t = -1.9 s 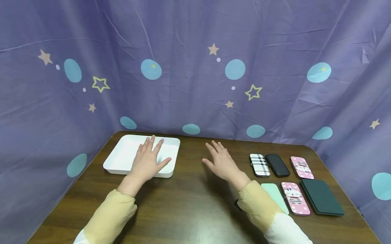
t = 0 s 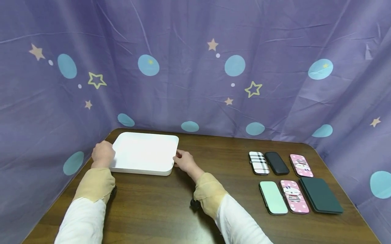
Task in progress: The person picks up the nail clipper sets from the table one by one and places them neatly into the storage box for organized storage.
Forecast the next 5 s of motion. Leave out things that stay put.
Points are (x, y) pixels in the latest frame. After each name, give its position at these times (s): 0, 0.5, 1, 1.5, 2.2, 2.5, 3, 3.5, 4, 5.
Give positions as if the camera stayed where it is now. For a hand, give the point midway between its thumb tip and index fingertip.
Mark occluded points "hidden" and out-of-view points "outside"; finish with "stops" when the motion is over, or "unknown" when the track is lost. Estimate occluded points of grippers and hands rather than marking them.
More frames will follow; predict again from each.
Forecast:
white rectangular storage tray: (142, 153) (144, 154) (146, 155) (149, 156) (155, 159) (159, 160) (165, 162) (172, 164) (180, 167) (194, 171)
left hand: (105, 150) (105, 150) (107, 153) (109, 154) (116, 158) (120, 160) (124, 162) (130, 164) (138, 166) (154, 167)
right hand: (169, 154) (171, 154) (173, 156) (176, 158) (183, 159) (187, 160) (195, 163) (200, 165) (210, 169) (225, 173)

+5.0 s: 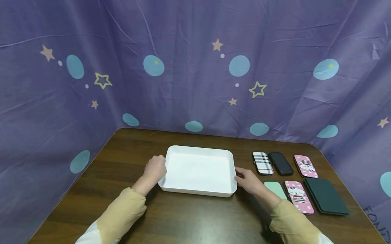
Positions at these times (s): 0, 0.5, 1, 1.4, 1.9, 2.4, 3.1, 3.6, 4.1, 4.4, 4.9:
white rectangular storage tray: (199, 171) (205, 172) (211, 174) (213, 175) (217, 177) stops
left hand: (159, 166) (165, 168) (170, 169) (172, 169) (175, 171) (175, 174) (179, 161) (181, 156) stops
right hand: (229, 173) (236, 175) (241, 176) (244, 178) (248, 180) (248, 181) (248, 180) (249, 181) (250, 181) (250, 182) (255, 182)

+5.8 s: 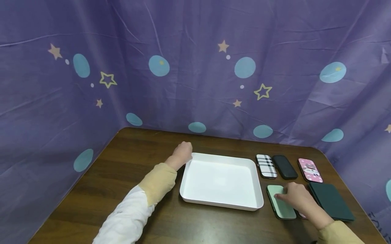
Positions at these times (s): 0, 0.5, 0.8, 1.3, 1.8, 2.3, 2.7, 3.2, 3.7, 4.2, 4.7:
mint green nail clipper case: (281, 202) (281, 202) (281, 201) (280, 200) (280, 200) (279, 199) (282, 197) (282, 189) (266, 176) (247, 167) (228, 164)
right hand: (275, 194) (277, 198) (276, 197) (274, 195) (275, 191) (274, 190) (279, 187) (278, 180) (263, 167) (245, 159) (227, 156)

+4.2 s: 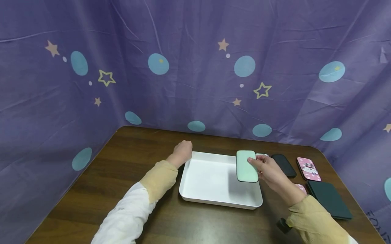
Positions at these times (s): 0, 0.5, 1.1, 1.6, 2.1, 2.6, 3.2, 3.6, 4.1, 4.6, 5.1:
mint green nail clipper case: (247, 166) (228, 163) (210, 165) (203, 168) (198, 172) (196, 175) stops
right hand: (245, 158) (226, 155) (208, 158) (200, 162) (197, 166) (195, 169) (192, 170) (192, 171) stops

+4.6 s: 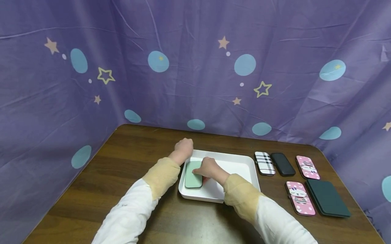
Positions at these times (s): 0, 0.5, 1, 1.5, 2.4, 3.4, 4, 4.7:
right hand: (193, 172) (194, 172) (193, 173) (194, 174) (202, 163) (243, 163) (268, 171) (288, 182)

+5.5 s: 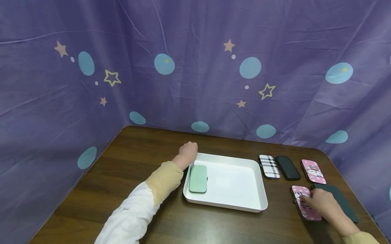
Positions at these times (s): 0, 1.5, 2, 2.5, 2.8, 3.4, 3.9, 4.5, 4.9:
pink cartoon nail clipper case: (306, 203) hidden (307, 201) (305, 200) (304, 199) (298, 194) (289, 187) (277, 178) (271, 173)

